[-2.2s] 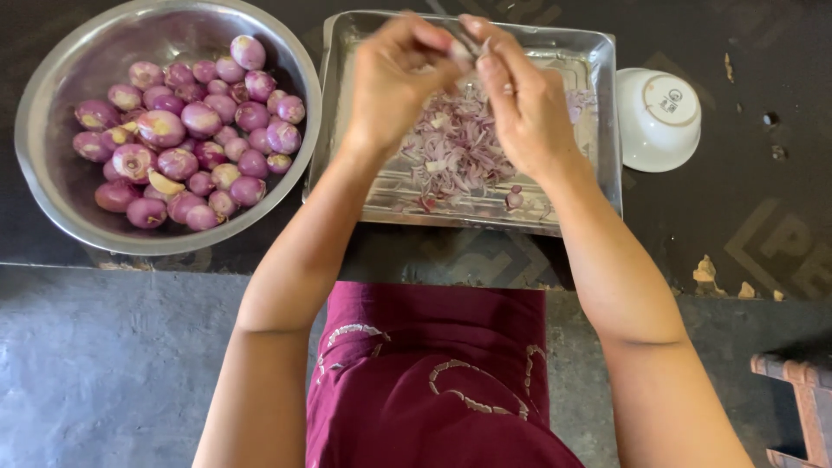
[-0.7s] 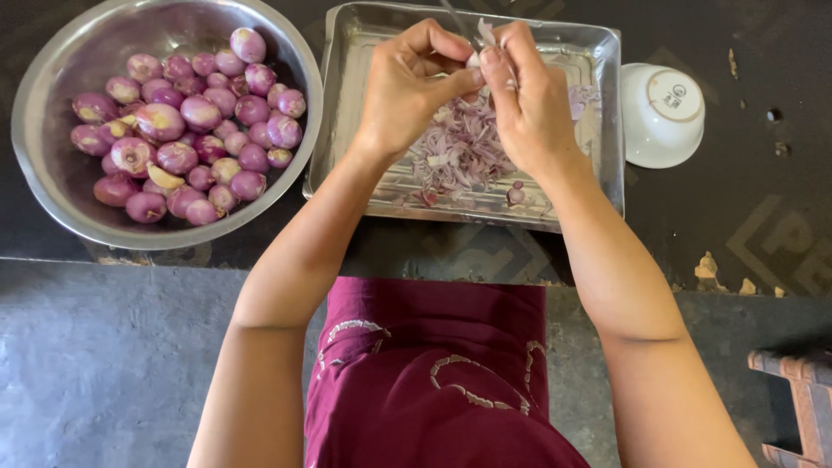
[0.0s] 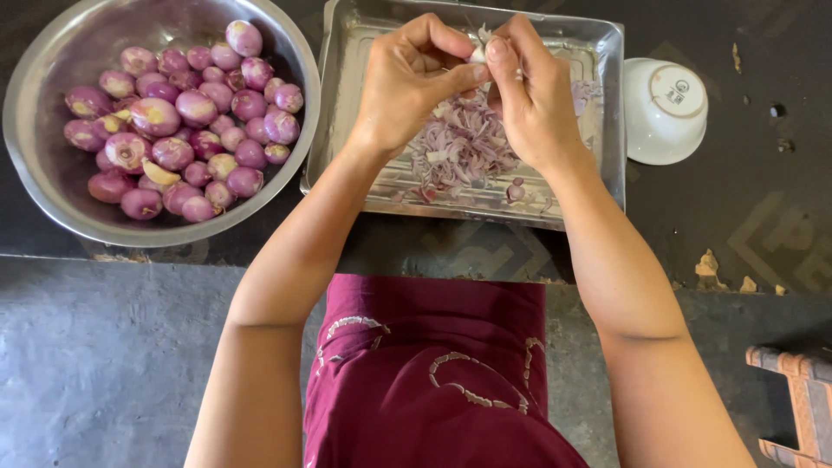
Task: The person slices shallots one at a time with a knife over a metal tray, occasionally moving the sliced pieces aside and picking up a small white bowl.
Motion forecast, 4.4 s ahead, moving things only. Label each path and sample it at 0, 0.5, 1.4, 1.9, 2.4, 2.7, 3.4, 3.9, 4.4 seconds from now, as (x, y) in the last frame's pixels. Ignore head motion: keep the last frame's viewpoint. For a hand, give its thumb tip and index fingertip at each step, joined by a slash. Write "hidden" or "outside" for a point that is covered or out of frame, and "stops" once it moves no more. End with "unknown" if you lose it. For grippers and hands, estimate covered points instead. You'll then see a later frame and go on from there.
small kitchen knife: (484, 39) (476, 34) (516, 92) (466, 136) (537, 50) (474, 35) (460, 40) (477, 35) (474, 38)
small cut shallot piece: (477, 53) (465, 31) (417, 9) (426, 13) (436, 16) (442, 18) (450, 32) (476, 56) (462, 34)
left hand: (476, 65)/(464, 52) (465, 41)/(460, 32) (415, 1)/(410, 4) (409, 2)/(405, 9) (411, 2)/(412, 12) (440, 27)/(436, 12) (453, 39)/(442, 27) (472, 61)/(464, 50) (462, 46)/(457, 36)
right hand: (493, 42)/(491, 62) (488, 49)/(476, 32) (534, 107)/(546, 95) (476, 148)/(492, 145) (543, 78)/(545, 51) (476, 39)/(480, 5) (474, 56)/(471, 28) (488, 44)/(491, 46) (484, 50)/(477, 41)

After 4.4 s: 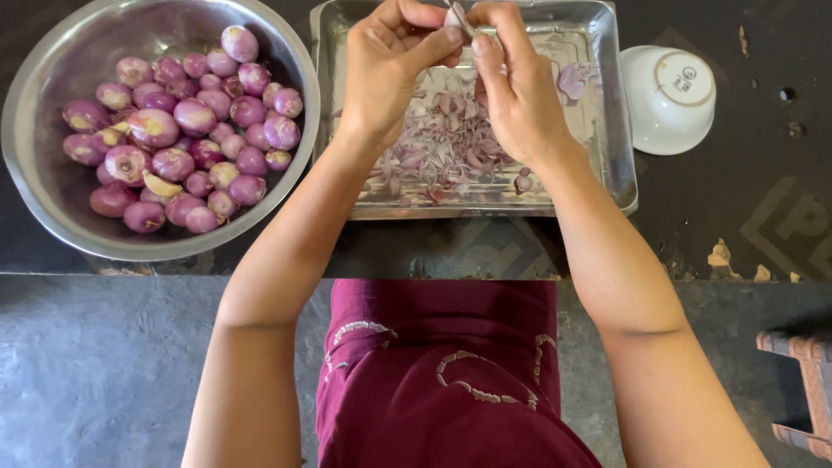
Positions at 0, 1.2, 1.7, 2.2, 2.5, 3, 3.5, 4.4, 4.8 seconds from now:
small kitchen knife: (465, 26) (479, 25) (461, 23) (463, 22) (469, 23) (474, 23) (462, 23) (468, 24) (506, 51)
small cut shallot piece: (454, 22) (473, 36) (460, 27) (461, 36) (467, 29) (481, 53) (460, 27) (472, 51) hidden
left hand: (454, 35)/(448, 25) (469, 49)/(466, 41) (456, 33)/(448, 27) (463, 46)/(459, 44) (460, 39)/(457, 36) (477, 56)/(475, 53) (456, 32)/(452, 30) (473, 59)/(467, 55) (398, 13)/(384, 1)
right hand: (477, 38)/(469, 29) (495, 31)/(481, 31) (477, 38)/(464, 23) (477, 38)/(470, 40) (487, 31)/(469, 31) (493, 28)/(480, 47) (483, 40)/(474, 34) (482, 31)/(476, 43) (498, 66)/(499, 50)

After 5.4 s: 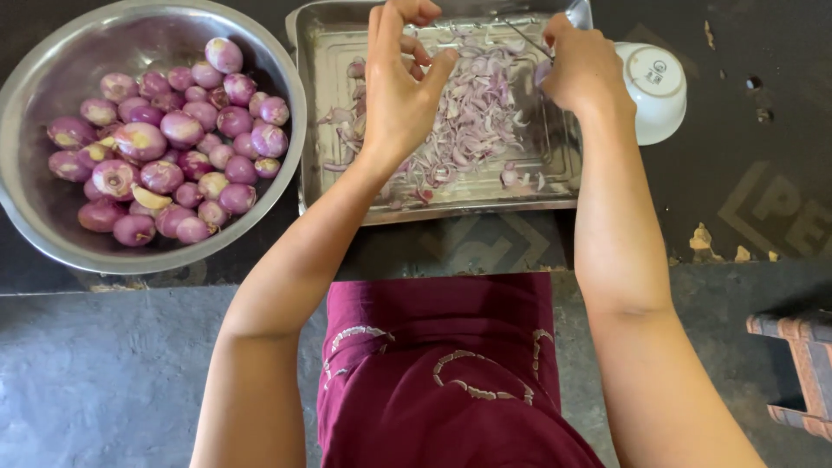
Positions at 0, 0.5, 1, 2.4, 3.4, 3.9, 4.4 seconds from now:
small kitchen knife: (533, 44) (534, 48) hidden (444, 6) (428, 25) (434, 15) (467, 52)
purple shallot: (269, 139) (269, 139) (269, 139) outside outside outside (415, 6)
purple shallot peel scrap: (542, 75) (539, 86) (634, 88) hidden hidden hidden hidden
left hand: (453, 58)/(436, 18) (435, 35)/(414, 8) (214, 123)/(203, 99) outside (409, 15)/outside (423, 18)/outside outside
right hand: (547, 75)/(553, 40) (551, 92)/(548, 70) (613, 106)/(634, 78) (449, 38)/outside (442, 49)/outside (439, 38)/outside (472, 13)/outside

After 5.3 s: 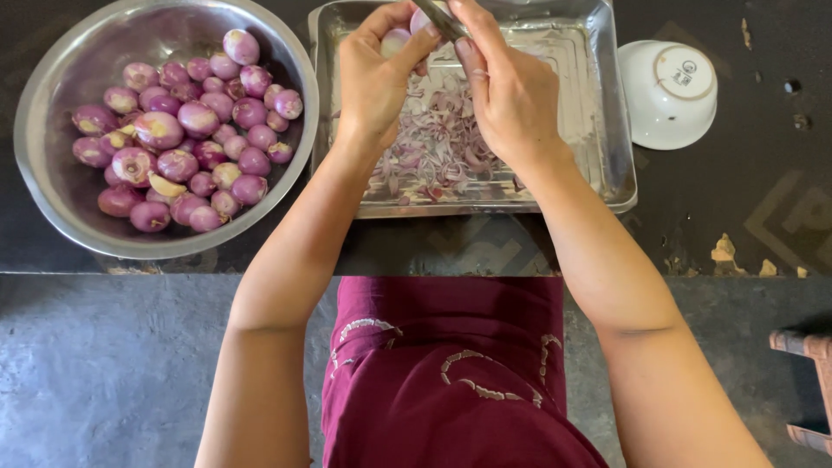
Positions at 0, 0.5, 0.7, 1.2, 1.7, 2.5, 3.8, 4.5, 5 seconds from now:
small kitchen knife: (445, 25) (462, 25) (446, 32) (466, 24) (458, 23) (446, 27) (482, 29) (449, 25) (447, 32)
purple shallot: (410, 32) (433, 60) (409, 41) (437, 59) (426, 50) (416, 48) (448, 73) (431, 59) (421, 46)
left hand: (436, 30)/(431, 13) (462, 65)/(455, 51) (441, 32)/(428, 26) (470, 69)/(458, 52) (457, 53)/(443, 38) (447, 49)/(433, 34) (479, 91)/(470, 70) (462, 67)/(448, 46) (452, 54)/(438, 38)
right hand: (462, 46)/outside (470, 41)/(473, 21) (466, 47)/(468, 16) (472, 39)/(480, 28) (474, 45)/(477, 26) (465, 46)/(472, 20) (487, 39)/(486, 35) (473, 47)/(476, 33) (467, 48)/(468, 33)

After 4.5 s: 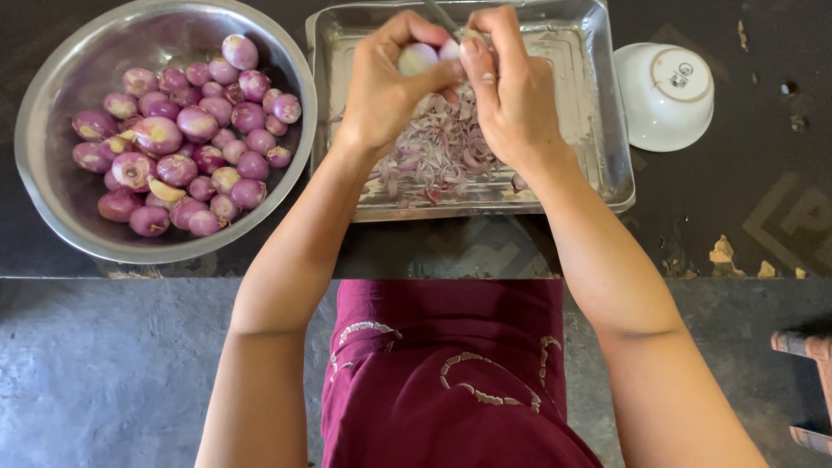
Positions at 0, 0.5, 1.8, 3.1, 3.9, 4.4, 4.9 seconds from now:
small kitchen knife: (447, 22) (445, 29) (480, 22) (445, 35) (461, 36) (477, 30) (467, 34)
purple shallot: (429, 57) (419, 44) (450, 71) (407, 42) (417, 46) (450, 80) (436, 66)
left hand: (460, 65)/(446, 44) (450, 52)/(436, 36) (478, 85)/(471, 67) (436, 35)/(423, 23) (445, 45)/(435, 33) (480, 91)/(474, 78) (471, 70)/(457, 65)
right hand: (471, 44)/(474, 30) (464, 46)/(466, 31) (484, 33)/(478, 32) (462, 54)/(453, 18) (475, 38)/(466, 35) (491, 34)/(483, 55) (483, 35)/(476, 58)

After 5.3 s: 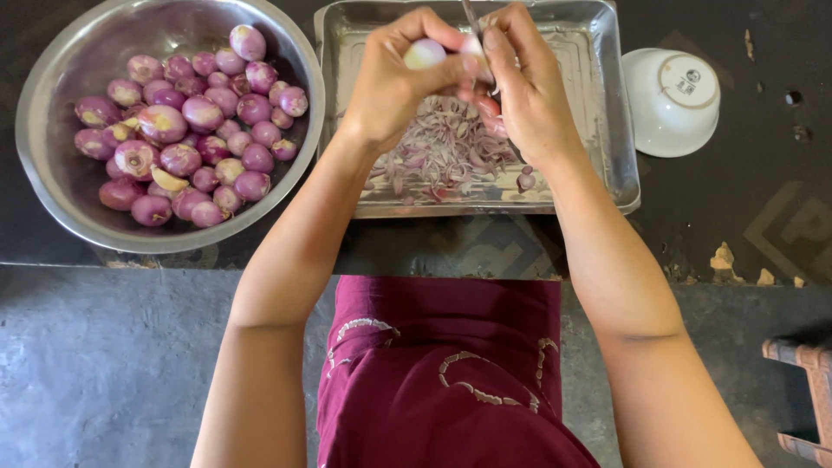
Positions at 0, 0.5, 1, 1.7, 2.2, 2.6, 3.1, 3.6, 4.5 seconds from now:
small kitchen knife: (476, 29) (461, 24) (467, 30) (475, 22) (463, 31) (477, 24) (474, 44) (474, 42) (456, 24)
purple shallot: (439, 53) (418, 34) (424, 37) (441, 52) (412, 31) (442, 56) (421, 35) (426, 42) (405, 27)
left hand: (470, 60)/(466, 49) (449, 29)/(438, 24) (454, 35)/(448, 30) (469, 53)/(462, 50) (444, 25)/(438, 18) (476, 57)/(468, 45) (451, 30)/(444, 29) (457, 42)/(450, 37) (432, 16)/(427, 6)
right hand: (489, 35)/(481, 45) (472, 43)/(464, 19) (480, 35)/(468, 38) (490, 26)/(480, 43) (476, 39)/(459, 21) (485, 29)/(477, 36) (486, 31)/(472, 29) (485, 27)/(469, 34) (468, 40)/(456, 13)

